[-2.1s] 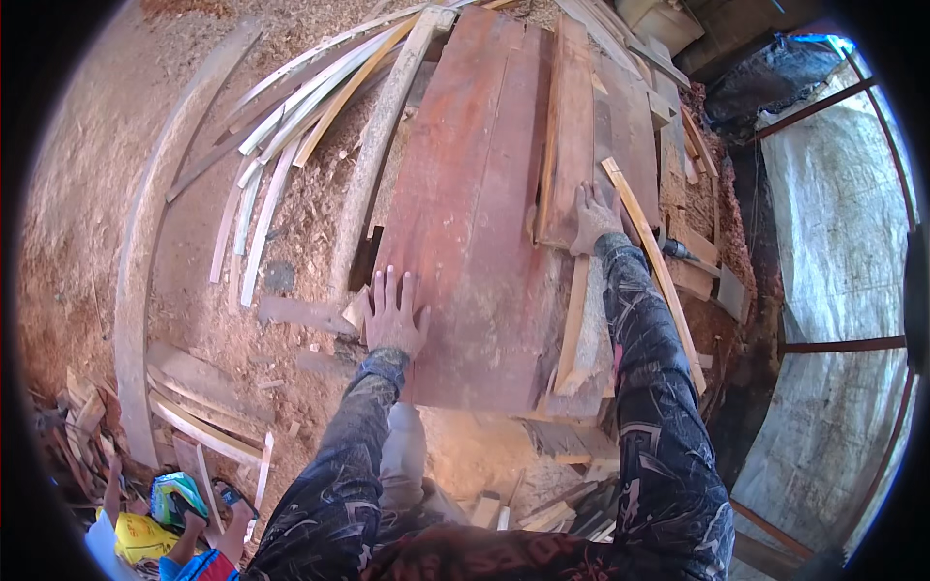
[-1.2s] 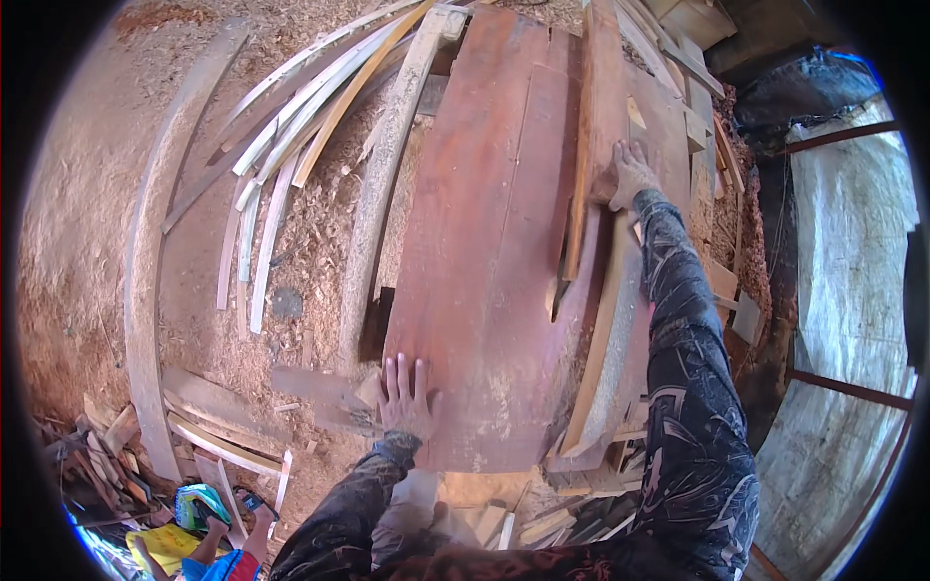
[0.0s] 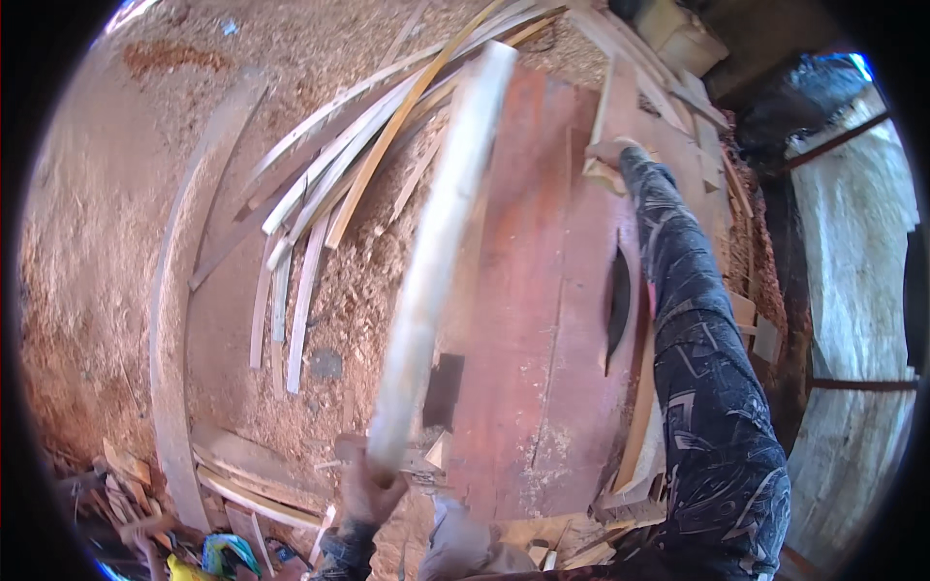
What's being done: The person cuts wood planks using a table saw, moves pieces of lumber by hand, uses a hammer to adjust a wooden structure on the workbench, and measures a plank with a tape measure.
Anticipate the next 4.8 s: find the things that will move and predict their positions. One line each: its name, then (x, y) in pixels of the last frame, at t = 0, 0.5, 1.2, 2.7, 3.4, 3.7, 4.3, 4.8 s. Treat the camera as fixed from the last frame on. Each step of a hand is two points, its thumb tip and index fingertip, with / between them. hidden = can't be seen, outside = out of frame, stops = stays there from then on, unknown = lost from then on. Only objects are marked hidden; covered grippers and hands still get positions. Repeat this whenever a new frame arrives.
light reddish-brown plank: (615, 119) (705, 256) outside outside outside outside hidden hidden
thin pale wood strip: (439, 247) (646, 11) hidden hidden hidden hidden hidden hidden
left hand: (403, 463)/(377, 436) (417, 294)/(411, 276) outside/(534, 573) outside outside outside outside outside
right hand: (594, 153)/(605, 162) (688, 256)/(683, 228) outside outside outside outside outside outside

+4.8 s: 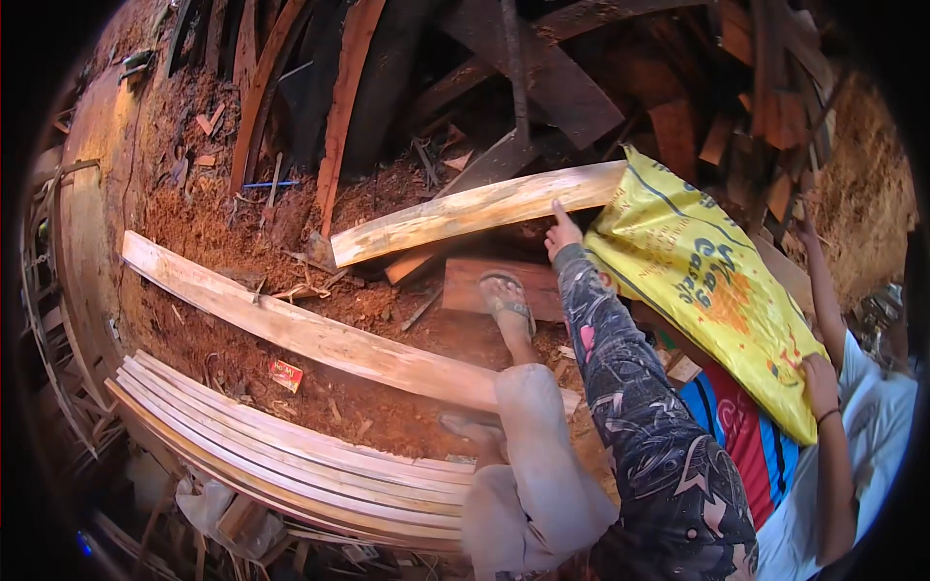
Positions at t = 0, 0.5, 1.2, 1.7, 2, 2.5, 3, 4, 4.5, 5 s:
thick red-brown plank with a pale side: (480, 208) (477, 201) (481, 207) outside hidden outside (755, 549) (735, 501) (739, 492) (740, 482)
left hand: (477, 541)/(477, 541) (476, 502)/(477, 503) (437, 513)/(438, 513) (357, 514)/(361, 507) (386, 573)/(393, 545) (694, 557)/(714, 536) (768, 521)/(770, 506) (750, 497)/(743, 492) (750, 487)/(744, 481) (745, 482)/(750, 472)
right hand: (552, 202)/(554, 216) (548, 192)/(550, 194) (515, 206)/(518, 198) outside outside outside (710, 554)/(708, 548) (675, 554)/(672, 545) (690, 530)/(694, 520) (694, 521)/(698, 512)

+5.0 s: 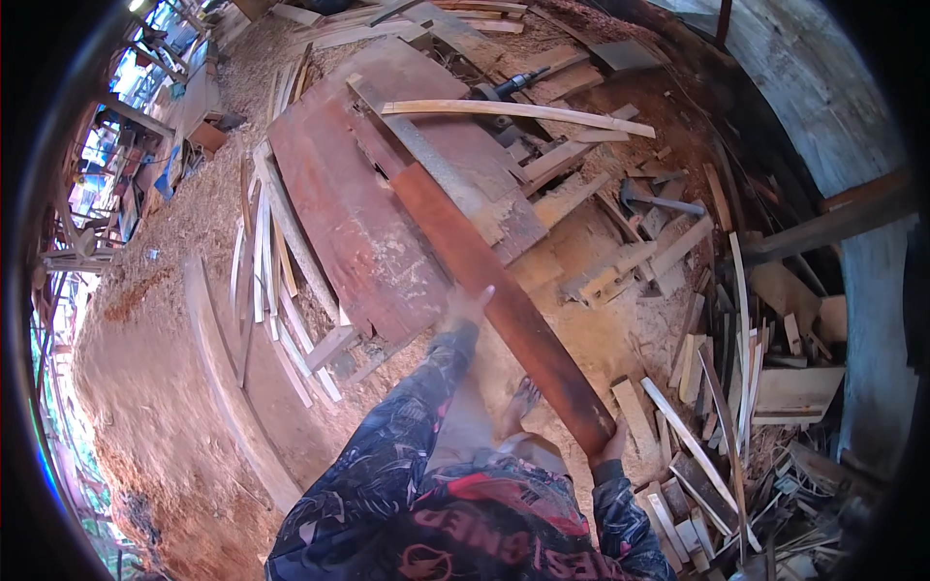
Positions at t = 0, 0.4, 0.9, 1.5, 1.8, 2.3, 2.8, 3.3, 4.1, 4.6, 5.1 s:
thick red-brown plank with a pale side: (501, 298) (492, 287) (482, 272) (467, 244) (457, 231) (447, 217) (429, 195) (406, 190) (391, 175) (372, 159) (365, 142)
left hand: (491, 289)/(468, 276) (485, 276)/(458, 269) (474, 260)/(447, 259) (456, 234)/(425, 228) (445, 221)/(416, 217) (464, 255)/(439, 250) (435, 218)/(416, 216) (427, 222)/(405, 214) (474, 284)/(452, 246) (445, 246)/(424, 213) (366, 276)/(341, 268)
right hand: (619, 416)/(600, 410) (615, 407)/(594, 400) (607, 392)/(585, 384) (588, 359)/(570, 355) (577, 342)/(560, 342) (559, 317)/(544, 317) (538, 281)/(523, 280) (505, 308)/(511, 268) (493, 265)/(466, 226) (461, 231)/(435, 192) (444, 201)/(418, 166)

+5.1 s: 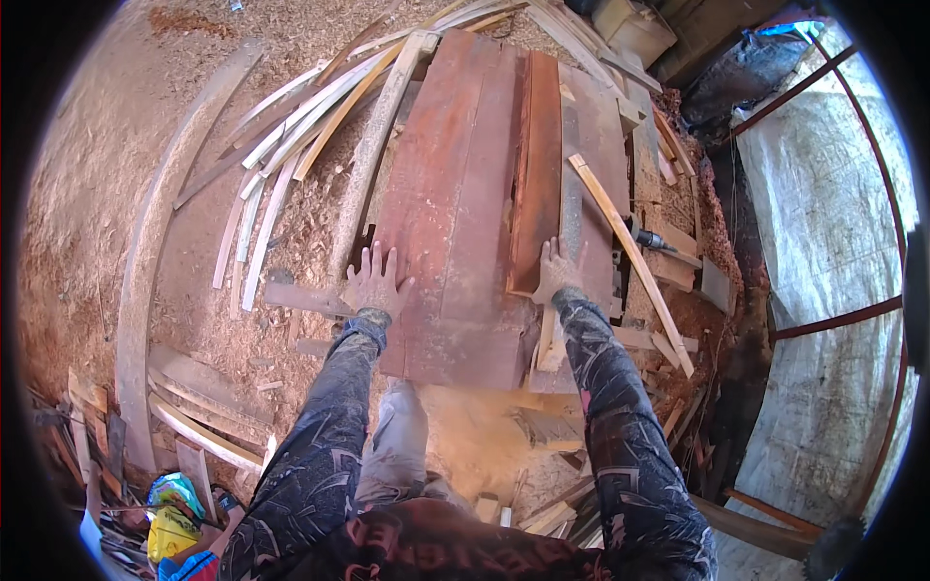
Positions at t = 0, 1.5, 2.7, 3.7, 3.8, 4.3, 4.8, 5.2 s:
thick red-brown plank with a pale side: (538, 171) (545, 96) (524, 58) (419, 135) (421, 175) (420, 267) (444, 286) (446, 280)
thin yellowish-brown wood strip: hidden (525, 111) (401, 92) (317, 132) stops
left hand: (409, 280)/(393, 247) (406, 287)/(390, 254) (342, 185)/(327, 169) (325, 345)/(327, 337) (310, 377)/(313, 369) (280, 418)/(281, 416) (297, 322)/(298, 321) (289, 359)/(293, 352)
right hand: (539, 296)/(551, 243) (553, 184)/(557, 139) (485, 83)/(514, 87) (402, 226)/(419, 205) (396, 301)/(420, 266) (414, 432)/(443, 403) (415, 451)/(460, 407) (418, 447)/(462, 401)

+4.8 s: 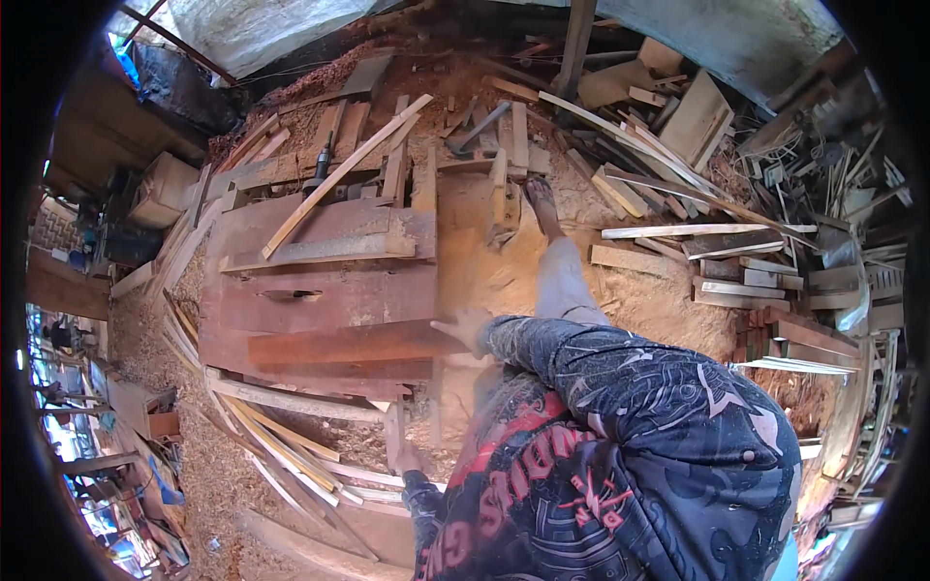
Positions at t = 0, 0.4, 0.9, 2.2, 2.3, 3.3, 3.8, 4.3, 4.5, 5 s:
thick red-brown plank with a pale side: (356, 344) (352, 343) (363, 336) (526, 362) (534, 360) (709, 310) (776, 268) stops
left hand: (413, 447)/(414, 447) (456, 452)/(451, 449) (399, 420)/(404, 419) (522, 363)/(527, 356) (532, 362)/(535, 356) (762, 287)/(757, 291) (750, 235)/(748, 241) (720, 265)/(718, 275) (741, 257)/(739, 267) (695, 311)/(692, 308)
right hand: (477, 354)/(433, 323) (472, 352)/(424, 324) (488, 340)/(446, 315) (689, 371)/(672, 331) (696, 374)/(680, 335) (785, 381)/(781, 379) (746, 364)/(739, 370) (740, 388)/(735, 392) (753, 376)/(748, 381) (681, 482)/(670, 485)

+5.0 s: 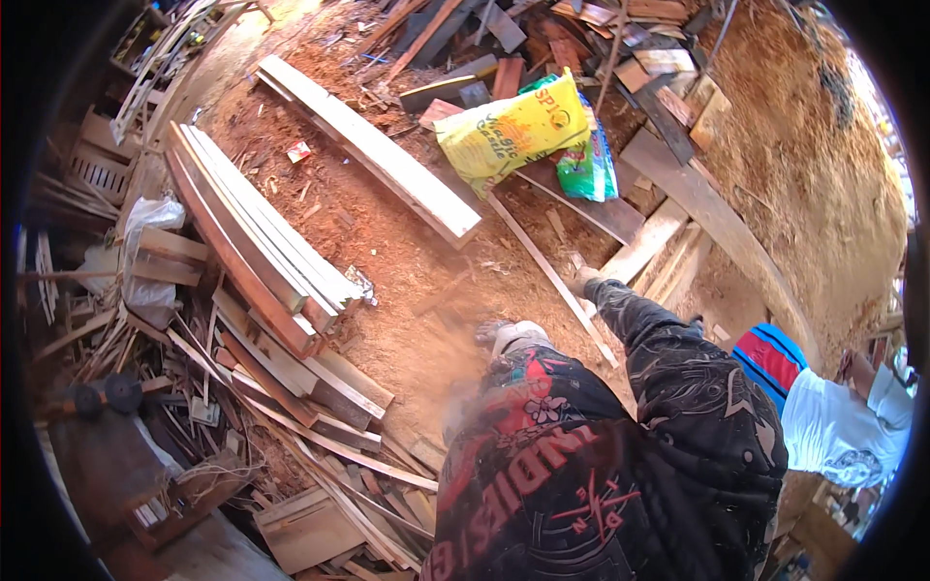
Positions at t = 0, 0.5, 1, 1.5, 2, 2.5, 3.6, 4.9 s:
wide dark reddish-brown board: (541, 171) (541, 171) (541, 171) (589, 210) (596, 182) (625, 116) (682, 330) (340, 197)
left hand: (457, 463)/(455, 461) (439, 449)/(436, 445) (511, 397)/(507, 402) (536, 301)/(533, 307) (527, 295)/(525, 302) (458, 340)/(461, 345) (596, 290)/(642, 286) (384, 380)/(388, 376)
right hand: (567, 287)/(576, 285) (621, 282)/(613, 296) (631, 228)/(640, 223) (627, 215)/(627, 216) (643, 192)/(639, 188) (679, 124)/(681, 121) (799, 393)/(845, 349) (532, 469)/(532, 473)

